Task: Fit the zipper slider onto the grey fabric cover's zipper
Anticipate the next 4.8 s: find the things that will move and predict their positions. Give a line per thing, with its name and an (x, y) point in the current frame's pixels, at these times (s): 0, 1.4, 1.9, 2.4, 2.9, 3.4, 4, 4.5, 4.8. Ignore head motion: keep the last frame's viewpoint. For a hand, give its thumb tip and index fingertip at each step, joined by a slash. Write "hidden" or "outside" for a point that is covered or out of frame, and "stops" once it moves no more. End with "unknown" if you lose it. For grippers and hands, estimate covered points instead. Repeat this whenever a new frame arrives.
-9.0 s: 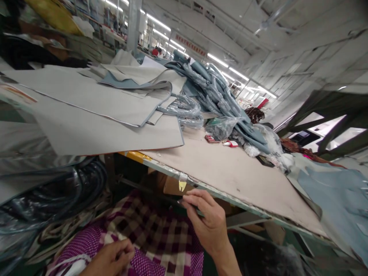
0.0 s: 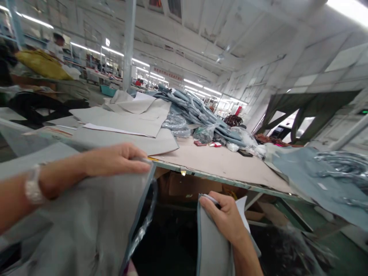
grey fabric cover with blue zipper: (109, 226) (123, 177) (169, 190) (173, 189) stops
left hand: (149, 167)/(139, 174) (174, 175)/(161, 182) (179, 173)/(170, 179) (181, 175)/(173, 180) (181, 176)/(173, 181) (181, 176)/(174, 181) (182, 174)/(174, 181) stops
right hand: (201, 197)/(213, 212) (186, 168)/(188, 177) (187, 176)/(196, 185) (187, 178)/(196, 184) (186, 177)/(195, 182) (185, 177)/(194, 182) stops

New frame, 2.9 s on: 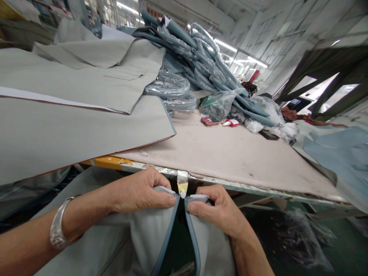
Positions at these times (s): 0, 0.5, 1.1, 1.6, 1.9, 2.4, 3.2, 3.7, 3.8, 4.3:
grey fabric cover with blue zipper: (155, 242) (155, 243) (155, 245) (155, 243) (156, 243) (159, 239) (162, 242) (163, 243) stops
left hand: (177, 202)/(162, 208) (178, 201)/(163, 207) (180, 200)/(164, 206) (181, 197)/(164, 204) (182, 196)/(164, 204) (183, 194)/(167, 202) (182, 202)/(171, 205) (180, 200)/(172, 202) (181, 200)/(172, 202) (183, 198)/(173, 201)
right hand: (187, 207)/(206, 213) (186, 207)/(204, 213) (187, 203)/(204, 209) (186, 201)/(203, 208) (186, 199)/(203, 207) (186, 198)/(202, 207) (186, 199)/(196, 209) stops

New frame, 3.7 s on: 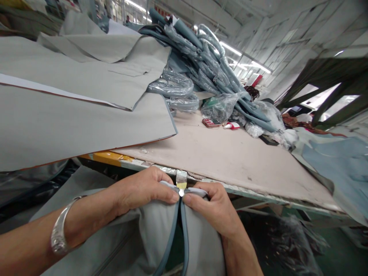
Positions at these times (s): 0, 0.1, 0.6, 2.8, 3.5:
grey fabric cover with blue zipper: (158, 242) (159, 240) (159, 243) (164, 218) (156, 227)
left hand: (178, 200)/(170, 201) (179, 200)/(169, 201) (181, 198)/(171, 200) (186, 180)/(169, 185) (187, 179)/(171, 186)
right hand: (183, 197)/(192, 207) (183, 197)/(192, 208) (184, 196)/(191, 208) (188, 183)/(183, 187) (192, 185)/(190, 193)

